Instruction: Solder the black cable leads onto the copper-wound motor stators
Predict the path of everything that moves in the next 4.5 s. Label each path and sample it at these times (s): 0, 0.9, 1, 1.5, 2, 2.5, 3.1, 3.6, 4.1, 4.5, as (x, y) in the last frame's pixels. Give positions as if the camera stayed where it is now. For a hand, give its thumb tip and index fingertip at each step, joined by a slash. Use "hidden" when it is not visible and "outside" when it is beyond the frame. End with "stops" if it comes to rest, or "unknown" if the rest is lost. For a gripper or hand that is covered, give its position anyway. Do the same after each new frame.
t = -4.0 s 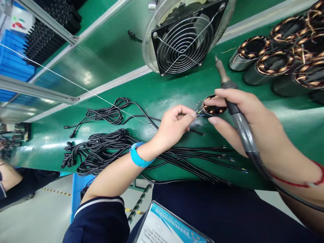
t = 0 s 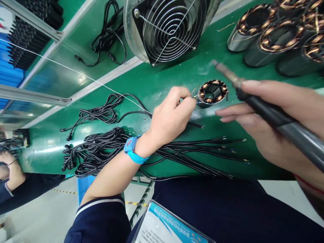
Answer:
soldering iron: (268, 111) (235, 97) (235, 97) (219, 98) (231, 101) (232, 91) (233, 96) (259, 86) (243, 94) (296, 50)
copper-wound motor stator: (212, 94) (214, 90) (215, 88) (209, 94) (216, 99) (214, 101) (209, 102) (160, 81) (150, 77) (150, 77)
copper-wound motor stator: (273, 43) (273, 43) (273, 43) (273, 43) (273, 43) (273, 43) (273, 43) (273, 43) (273, 43) (266, 44)
black power cable: (109, 107) (103, 105) (104, 105) (102, 104) (102, 105) (104, 104) (103, 104) (97, 109) (100, 108) (100, 108)
left hand: (191, 103)/(191, 108) (205, 99)/(205, 100) (207, 99)/(206, 101) (193, 97)/(183, 103) (206, 92)/(198, 98) (200, 94)/(200, 95) (203, 105)/(199, 112) (134, 71)/(137, 75) (197, 110)/(194, 91) (188, 112)/(187, 115)
right hand: (237, 114)/(235, 83) (212, 97)/(204, 79) (212, 96)/(205, 79) (205, 102)/(193, 83) (209, 105)/(202, 82) (211, 89)/(205, 67) (212, 95)/(207, 77) (230, 84)/(230, 55) (209, 103)/(215, 72) (257, 58)/(268, 20)

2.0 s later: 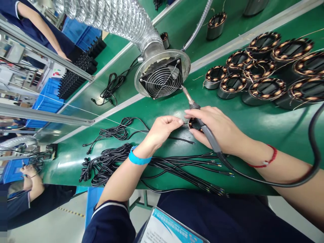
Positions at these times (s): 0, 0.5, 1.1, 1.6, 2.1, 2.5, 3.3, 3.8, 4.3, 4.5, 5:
soldering iron: (204, 126) (202, 120) (202, 123) (214, 119) (202, 124) (237, 96) (217, 119) (208, 130) (207, 127) (204, 128) (206, 123)
copper-wound motor stator: (195, 124) (193, 126) (191, 126) (159, 110) (153, 108) stops
copper-wound motor stator: (232, 86) (232, 86) (232, 86) (232, 86) (232, 86) (227, 87) (197, 121) (196, 131) (196, 127) (195, 127) (196, 124)
thin silver solder wire: (99, 116) (104, 112) (102, 112) (65, 106) (69, 104) stops
left hand: (188, 120)/(182, 124) (185, 121)/(184, 122) (186, 128)/(185, 133) (141, 104)/(143, 107) (181, 132)/(179, 119) (180, 132)/(178, 135) (192, 126)/(181, 136) (185, 141)/(183, 145) (183, 121)/(182, 129) (183, 124)/(183, 131) (190, 134)/(188, 138)
right hand: (191, 128)/(182, 114) (190, 118)/(183, 106) (190, 122)/(184, 112) (200, 116)/(194, 101) (187, 128)/(183, 112) (217, 99)/(217, 80) (206, 122)/(193, 105) (206, 132)/(187, 118) (192, 132)/(188, 117) (190, 132)/(187, 117) (189, 130)/(189, 112)

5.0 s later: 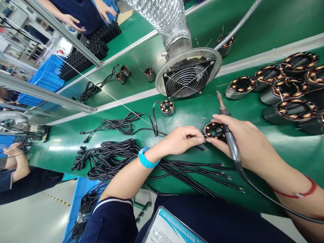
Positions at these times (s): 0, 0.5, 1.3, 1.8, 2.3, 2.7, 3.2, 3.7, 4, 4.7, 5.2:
soldering iron: (228, 133) (239, 131) (248, 138) (237, 141) (233, 139) (255, 142) (251, 154) (245, 152) (245, 152) (243, 144) (230, 138)
thin silver solder wire: (101, 89) (101, 89) (103, 83) (105, 88) (107, 94) (107, 99) (113, 106) (115, 110) (116, 111) (115, 110) (113, 109)
left hand: (207, 141)/(203, 145) (190, 148)/(193, 145) (205, 146)/(199, 145) (199, 131)/(197, 142) (206, 138)/(203, 145) (197, 128)/(194, 132) (193, 126)/(193, 130) stops
right hand: (207, 137)/(209, 118) (217, 137)/(215, 115) (213, 139)/(221, 117) (208, 138)/(213, 119) (208, 139)/(213, 122) (226, 133)/(228, 113) (230, 147)/(227, 139) (226, 148)/(226, 140) (229, 147)/(230, 140) (222, 147)/(222, 124) (209, 131)/(208, 112)

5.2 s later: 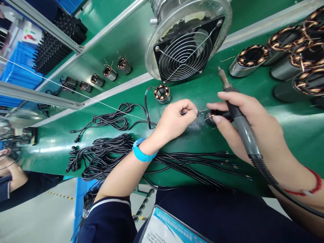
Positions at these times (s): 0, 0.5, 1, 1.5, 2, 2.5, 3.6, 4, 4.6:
soldering iron: (240, 123) (234, 119) (239, 121) (274, 133) (266, 150) (264, 150) (266, 141) (260, 134) (248, 131)
thin silver solder wire: (96, 101) (96, 96) (98, 85) (94, 98) (105, 104) (109, 105) (110, 104) (109, 103) (103, 100)
left hand: (194, 112)/(194, 116) (195, 115)/(193, 117) (202, 118)/(204, 124) (198, 124)/(198, 127) (198, 123)/(197, 125) (198, 123)/(197, 125) (197, 123)/(199, 125) (197, 123)/(199, 125) (200, 122)/(199, 124)
right hand: (213, 117)/(213, 93) (207, 118)/(214, 93) (207, 120)/(219, 93) (242, 130)/(252, 107) (248, 151)/(242, 142) (251, 151)/(246, 145) (235, 139)/(238, 130) (228, 125)/(224, 100) (219, 123)/(224, 101)

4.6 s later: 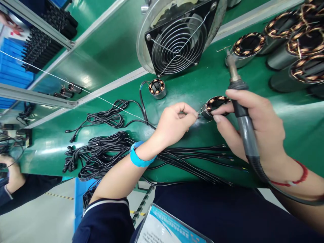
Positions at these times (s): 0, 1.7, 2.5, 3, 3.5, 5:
soldering iron: (244, 122) (229, 123) (272, 162) (269, 146) (266, 130) (233, 122)
copper-wound motor stator: (215, 107) (212, 110) (220, 108) (220, 108) (214, 108) (215, 118)
black power cable: (106, 119) (107, 120) (113, 119) stops
thin silver solder wire: (94, 95) (95, 90) (105, 98) (106, 99) (105, 98) (102, 92)
left hand: (196, 115)/(195, 118) (194, 120)/(197, 122) (196, 125)/(200, 127) (196, 124)/(200, 127) (196, 123)/(200, 126) (207, 115)/(202, 117)
right hand: (215, 115)/(220, 91) (211, 118)/(204, 102) (253, 158)/(250, 160) unknown

